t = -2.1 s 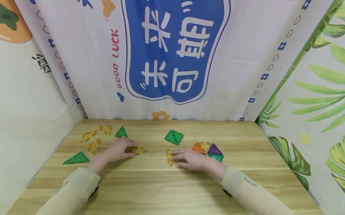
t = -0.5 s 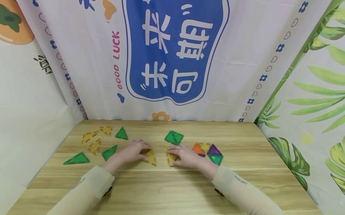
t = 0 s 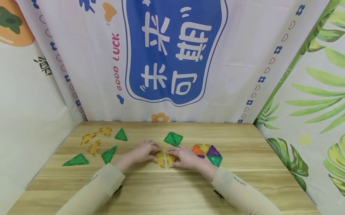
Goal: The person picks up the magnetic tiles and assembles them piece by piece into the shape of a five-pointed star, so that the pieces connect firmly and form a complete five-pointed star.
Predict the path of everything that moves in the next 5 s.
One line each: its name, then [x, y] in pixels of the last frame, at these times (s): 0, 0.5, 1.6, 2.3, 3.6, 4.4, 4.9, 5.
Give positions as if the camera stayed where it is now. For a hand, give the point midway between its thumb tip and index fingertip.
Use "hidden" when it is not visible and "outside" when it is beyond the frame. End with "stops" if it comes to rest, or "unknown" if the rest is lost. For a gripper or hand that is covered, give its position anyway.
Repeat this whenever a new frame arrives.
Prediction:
yellow triangular magnetic tile: [161, 159] [162, 159] [168, 157] stops
green triangular magnetic tile: [109, 155] [109, 155] [111, 155] [126, 154] [145, 150] [144, 151] [148, 150] [149, 150]
left hand: [156, 155] [151, 150] [107, 149] [122, 151] [132, 140] unknown
right hand: [164, 159] [165, 159] [171, 157] [171, 157] [163, 154] [145, 155] [148, 157] [149, 158]

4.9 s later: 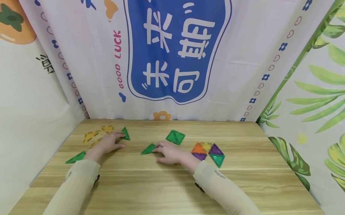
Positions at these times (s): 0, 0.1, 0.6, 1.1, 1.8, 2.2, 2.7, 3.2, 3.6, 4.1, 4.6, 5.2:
green triangular magnetic tile: [150, 149] [151, 149] [153, 151] [155, 150] [154, 148] [155, 147] [158, 146] [158, 146] [158, 147] [157, 147] [158, 143] [158, 140]
green triangular magnetic tile: [125, 134] [125, 134] [125, 135] [126, 136] [132, 141] [133, 141] [143, 146] [149, 147] [150, 147] [150, 147] [151, 143] [151, 141]
yellow triangular magnetic tile: [108, 129] [108, 129] [108, 129] [108, 129] [108, 129] [108, 129] [108, 129] [108, 129] [108, 129] [108, 128] [112, 130] [121, 135]
left hand: [121, 140] [121, 140] [121, 140] [121, 142] [128, 143] [129, 140] [140, 145] [146, 146] [133, 137] [116, 135] [116, 137] [123, 144]
right hand: [150, 155] [151, 156] [152, 151] [152, 151] [150, 148] [152, 147] [153, 146] unknown

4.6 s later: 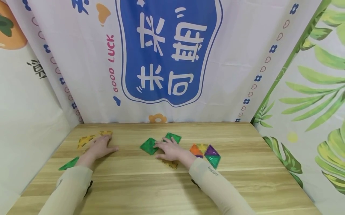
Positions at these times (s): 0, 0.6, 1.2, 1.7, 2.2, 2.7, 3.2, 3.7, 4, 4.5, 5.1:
yellow triangular magnetic tile: [107, 134] [116, 139] [120, 142] [125, 148] [133, 156] [144, 162] [145, 162] [144, 162] [145, 163] [149, 163] [150, 162]
yellow triangular magnetic tile: [90, 150] [90, 150] [90, 150] [90, 150] [90, 150] [90, 150] [90, 150] [92, 151] [92, 152] [103, 153] [112, 156]
left hand: [111, 141] [118, 148] [118, 142] [122, 148] [130, 156] [140, 162] [125, 152] [98, 149] [95, 151] [105, 152] [113, 154]
right hand: [150, 151] [150, 150] [151, 150] [151, 150] [150, 149] [151, 149] [149, 150] [141, 168] [143, 169] [145, 169] [146, 160]

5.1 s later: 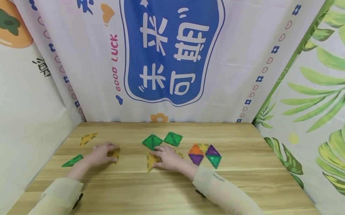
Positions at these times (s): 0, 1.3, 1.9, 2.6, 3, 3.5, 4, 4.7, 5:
yellow triangular magnetic tile: [151, 161] [152, 163] [155, 169] [159, 172] stops
yellow triangular magnetic tile: [114, 154] [143, 163] [147, 170] [150, 173] stops
yellow triangular magnetic tile: [87, 139] [87, 139] [87, 139] [88, 138] [88, 138] [100, 139] [112, 142] [131, 149] [134, 150]
left hand: [115, 152] [142, 163] [135, 156] [98, 141] [91, 144] [99, 145] [108, 149] [124, 155] [126, 155]
right hand: [147, 159] [147, 162] [152, 166] [155, 168] stops

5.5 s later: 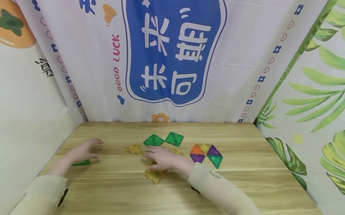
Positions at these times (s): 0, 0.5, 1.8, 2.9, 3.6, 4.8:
green triangular magnetic tile: [81, 162] [82, 161] [110, 159] [126, 152] stops
left hand: [98, 150] [87, 156] [109, 154] [122, 151] [126, 146] [192, 151]
right hand: [140, 161] [137, 158] [136, 161] [131, 159] [141, 155] [206, 149]

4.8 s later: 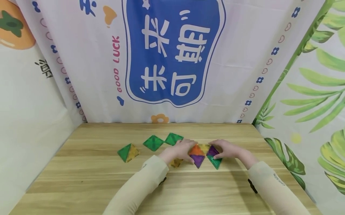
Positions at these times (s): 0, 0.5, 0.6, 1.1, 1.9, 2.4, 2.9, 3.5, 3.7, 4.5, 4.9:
right hand: [206, 149] [205, 150] [205, 150] [205, 147] [207, 147] [206, 146] [207, 146] [206, 147] [205, 147] [200, 151] [199, 152]

